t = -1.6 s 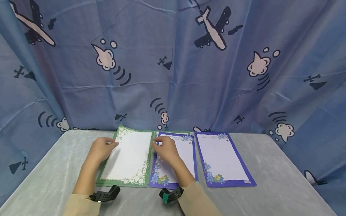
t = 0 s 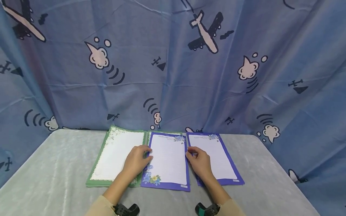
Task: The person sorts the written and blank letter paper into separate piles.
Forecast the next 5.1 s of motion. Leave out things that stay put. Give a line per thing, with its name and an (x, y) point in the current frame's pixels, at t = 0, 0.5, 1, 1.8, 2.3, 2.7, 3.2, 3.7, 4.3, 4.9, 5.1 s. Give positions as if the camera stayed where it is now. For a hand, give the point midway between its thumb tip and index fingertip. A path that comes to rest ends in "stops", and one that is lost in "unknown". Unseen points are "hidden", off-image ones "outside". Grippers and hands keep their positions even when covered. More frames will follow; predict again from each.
purple-bordered floral letter paper: (167, 160) (167, 161) (167, 161) (170, 159) (172, 156) (176, 150) (186, 145) (198, 139) (207, 138) (205, 137) (205, 139)
left hand: (158, 154) (159, 154) (158, 154) (159, 154) (159, 151) (162, 145) (170, 136) (184, 129) (192, 127) (189, 128) (192, 131)
right hand: (193, 151) (191, 154) (191, 153) (193, 151) (196, 148) (203, 141) (213, 134) (223, 130) (232, 126) (229, 127) (228, 129)

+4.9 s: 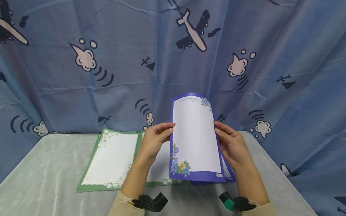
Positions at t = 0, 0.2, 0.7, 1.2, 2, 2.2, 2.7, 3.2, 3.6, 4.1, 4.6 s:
purple-bordered floral letter paper: (196, 136) (196, 137) (199, 143) (200, 149) (202, 155) (203, 156) (203, 158) stops
left hand: (180, 128) (182, 130) (188, 138) (193, 145) (191, 151) (191, 152) (192, 156) stops
right hand: (219, 125) (218, 127) (220, 132) (215, 137) (222, 143) (223, 143) (223, 146) (223, 148) (224, 148) (221, 150) (221, 149)

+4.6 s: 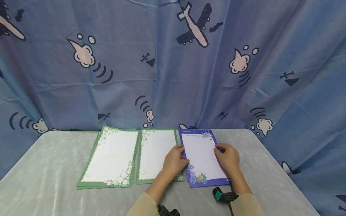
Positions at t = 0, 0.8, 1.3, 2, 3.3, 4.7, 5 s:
green-bordered floral letter paper: (159, 155) (159, 155) (159, 155) (161, 155) (161, 151) (163, 142) (165, 138)
left hand: (191, 153) (180, 153) (154, 149) (151, 151) (151, 149) (150, 140) (150, 136)
right hand: (222, 147) (223, 146) (222, 146) (196, 145) (186, 152) (189, 143) (192, 139)

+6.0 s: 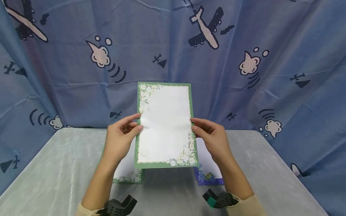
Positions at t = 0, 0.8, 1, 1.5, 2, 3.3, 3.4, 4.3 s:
green-bordered floral letter paper: (166, 124) (139, 114) (137, 116) (133, 119) (128, 126) (126, 152) stops
left hand: (148, 120) (119, 112) (116, 112) (114, 115) (112, 120) (117, 143) (117, 144) (117, 149)
right hand: (197, 124) (174, 113) (171, 115) (165, 120) (156, 128) (150, 148) stops

